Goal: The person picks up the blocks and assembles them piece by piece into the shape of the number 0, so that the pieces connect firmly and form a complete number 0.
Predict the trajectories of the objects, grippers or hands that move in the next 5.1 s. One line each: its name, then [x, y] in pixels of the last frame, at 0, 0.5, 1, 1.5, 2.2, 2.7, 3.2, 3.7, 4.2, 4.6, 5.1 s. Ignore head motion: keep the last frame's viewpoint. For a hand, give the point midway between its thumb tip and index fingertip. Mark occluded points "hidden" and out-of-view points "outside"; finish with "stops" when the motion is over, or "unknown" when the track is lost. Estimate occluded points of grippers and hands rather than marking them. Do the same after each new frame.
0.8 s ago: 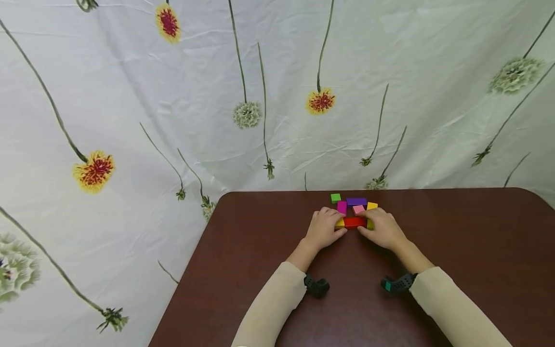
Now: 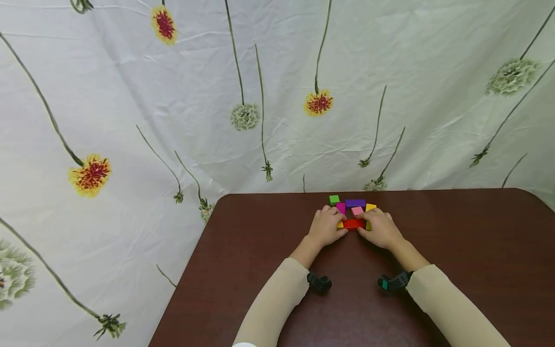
red rectangular block: [353, 224] [353, 223] [353, 224] [352, 240] [353, 264] [353, 275] stops
left hand: [335, 225] [335, 225] [335, 225] [332, 241] [333, 266] [332, 275] stops
right hand: [346, 223] [347, 223] [348, 225] [346, 241] [346, 266] [345, 276] [345, 278] [355, 253] [364, 227] stops

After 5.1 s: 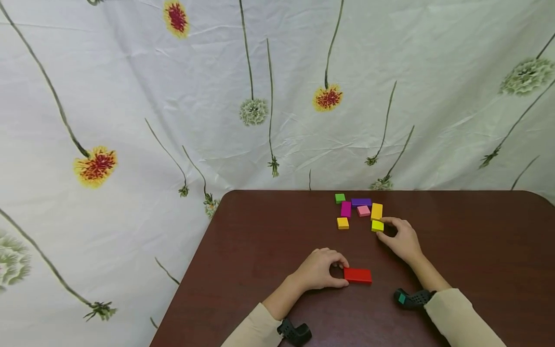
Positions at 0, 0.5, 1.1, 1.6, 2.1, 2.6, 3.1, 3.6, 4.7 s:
lemon-yellow square block: [377, 226] [377, 228] [380, 234] [380, 246] [380, 258] [377, 262] stops
right hand: [369, 226] [370, 228] [371, 235] [372, 248] [371, 259] [369, 264] stops

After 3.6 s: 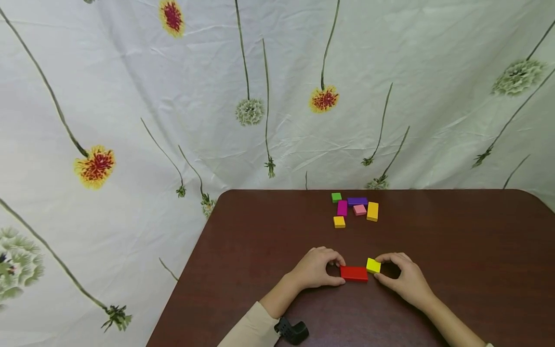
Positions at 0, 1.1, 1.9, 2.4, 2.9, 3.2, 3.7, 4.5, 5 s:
orange-yellow square block: [339, 222] [339, 222] [339, 222] [339, 222] [339, 222] [339, 222] [339, 221] [335, 225] [333, 235]
left hand: [333, 274] [333, 274] [333, 273] [333, 273] [332, 271] [322, 243] [326, 221] [323, 224] [321, 235]

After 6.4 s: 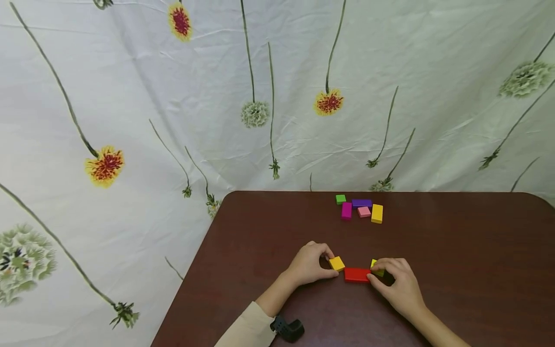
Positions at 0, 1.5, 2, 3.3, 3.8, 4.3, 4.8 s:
left hand: [324, 266] [334, 268] stops
right hand: [359, 274] [358, 274] [359, 274] [368, 212] stops

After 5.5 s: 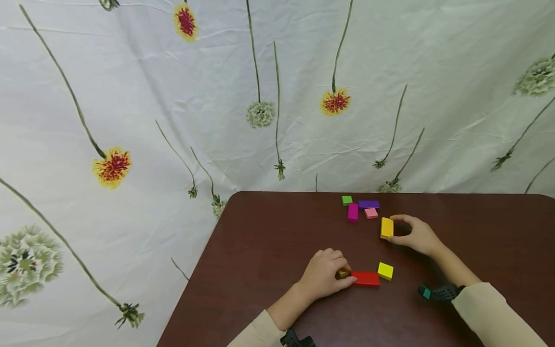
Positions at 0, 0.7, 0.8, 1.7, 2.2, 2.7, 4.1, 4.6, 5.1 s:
orange-yellow rectangular block: [387, 228] [383, 244] [383, 245] [383, 249] stops
left hand: [341, 275] [340, 275] [340, 275] [341, 275] [341, 275] [341, 275] [341, 275] [341, 275] [339, 256]
right hand: [376, 228] [373, 243] [373, 244] [374, 247] [375, 246] [374, 247] [370, 262] stops

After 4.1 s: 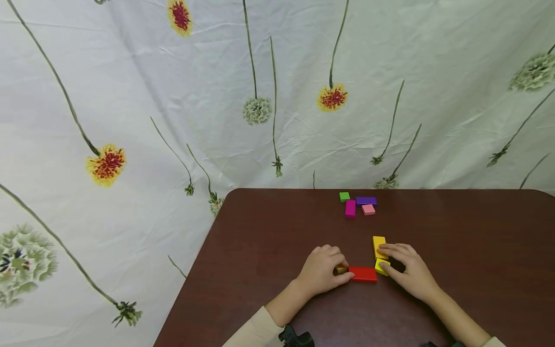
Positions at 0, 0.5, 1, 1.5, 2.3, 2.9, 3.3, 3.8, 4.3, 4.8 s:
magenta rectangular block: [350, 208] [350, 208] [350, 208] [350, 208] [351, 208] [351, 212] [349, 212] [345, 222] [339, 230] [336, 236]
left hand: [338, 271] [338, 271] [337, 253] [333, 213] [338, 207] [340, 211] [338, 212] [333, 221] [328, 230] [326, 236]

